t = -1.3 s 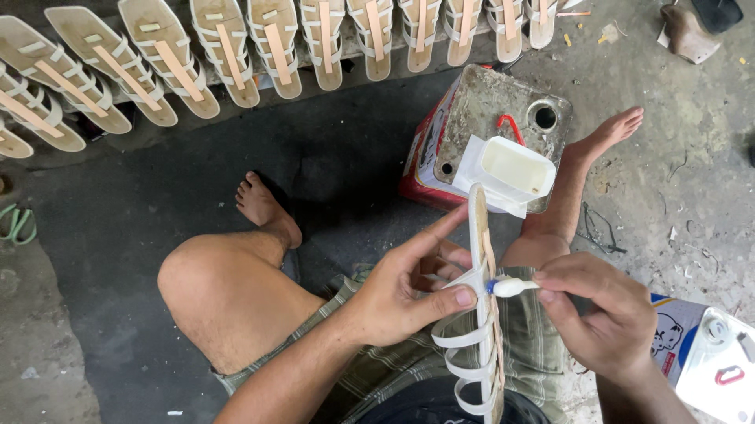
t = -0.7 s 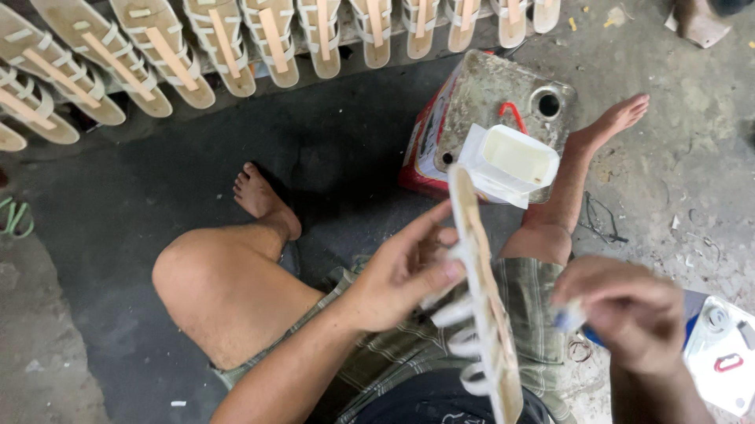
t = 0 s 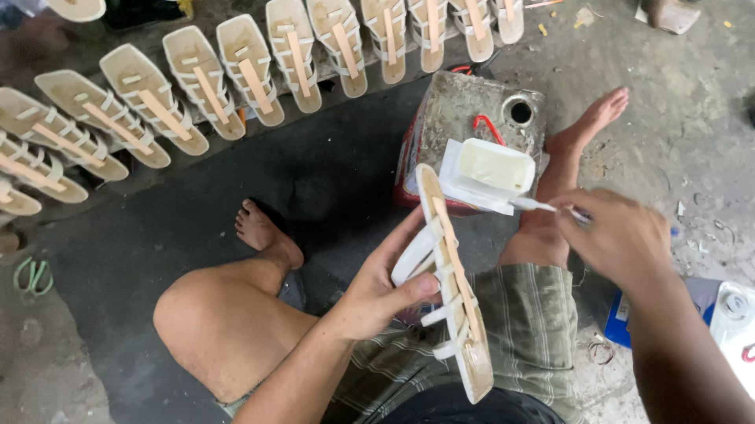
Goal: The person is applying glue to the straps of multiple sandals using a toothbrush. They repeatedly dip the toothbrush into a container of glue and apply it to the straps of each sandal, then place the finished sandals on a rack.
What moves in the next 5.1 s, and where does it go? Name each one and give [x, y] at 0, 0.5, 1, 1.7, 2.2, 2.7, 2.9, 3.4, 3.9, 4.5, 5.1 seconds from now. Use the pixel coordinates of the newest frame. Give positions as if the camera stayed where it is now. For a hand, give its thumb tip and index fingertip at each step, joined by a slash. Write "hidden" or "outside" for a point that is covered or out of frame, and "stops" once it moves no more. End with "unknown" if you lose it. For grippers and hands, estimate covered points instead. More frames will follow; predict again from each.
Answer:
white strappy sandal: [452, 283] [455, 285] [453, 284] [451, 280] [446, 275] [442, 273] [444, 275] [439, 272] [445, 292] [412, 343] [495, 150]
white and blue toothbrush: [559, 211] [498, 278] [504, 279] [502, 292] [504, 305] [505, 315] [506, 308] [507, 321] [509, 271] [478, 334] [573, 170]
left hand: [434, 281]/[428, 209] [445, 292]/[432, 209] [445, 293]/[431, 208] [441, 290]/[425, 205] [439, 284]/[417, 202] [435, 281]/[413, 201] [436, 283]/[413, 202] [433, 280]/[410, 201] [420, 283]/[421, 217] [392, 259]/[455, 278] [421, 250]/[409, 220]
right hand: [561, 220]/[555, 210] [500, 286]/[501, 274] [512, 284]/[511, 270] [506, 295]/[507, 284] [512, 307]/[511, 295] [509, 316]/[511, 304] [512, 311]/[513, 297] [514, 321]/[514, 310] [513, 284]/[514, 266] [465, 345]/[464, 312] [478, 222]/[534, 175]

